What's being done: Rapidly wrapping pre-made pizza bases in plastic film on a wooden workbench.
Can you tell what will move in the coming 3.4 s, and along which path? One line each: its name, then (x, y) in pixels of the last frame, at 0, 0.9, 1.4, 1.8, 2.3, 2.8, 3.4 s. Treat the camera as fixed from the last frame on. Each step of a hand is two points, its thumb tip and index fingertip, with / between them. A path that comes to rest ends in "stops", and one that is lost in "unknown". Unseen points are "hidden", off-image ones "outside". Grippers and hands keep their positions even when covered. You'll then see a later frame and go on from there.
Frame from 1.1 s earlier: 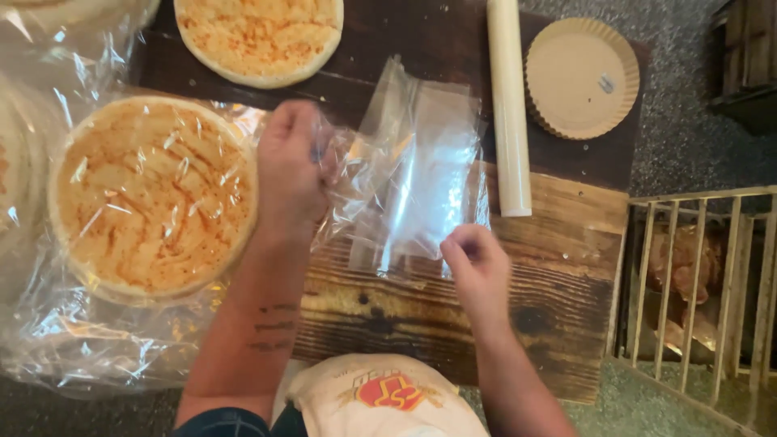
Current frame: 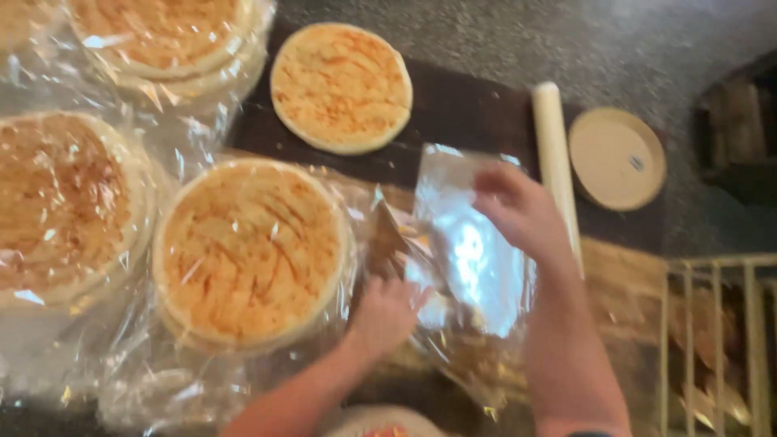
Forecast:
pizza base with tomato sauce: (341, 87) (539, 174) (439, 379) (440, 381) (475, 358) (243, 217) (232, 237)
clear plastic bag: (431, 297) (466, 300) (457, 245) (455, 253) (454, 326) (247, 249) (235, 258)
left hand: (413, 308)/(424, 295) (451, 294)/(442, 293) (434, 291)/(441, 288) (386, 297)/(387, 297) (383, 318)/(370, 314) outside/(17, 357) (430, 258)/(400, 232)
right hand: (469, 203)/(473, 175) (638, 216)/(693, 159) (497, 422)/(516, 404) (523, 347)/(526, 346) (573, 416)/(579, 413) (403, 436)/(400, 427) (476, 301)/(502, 270)

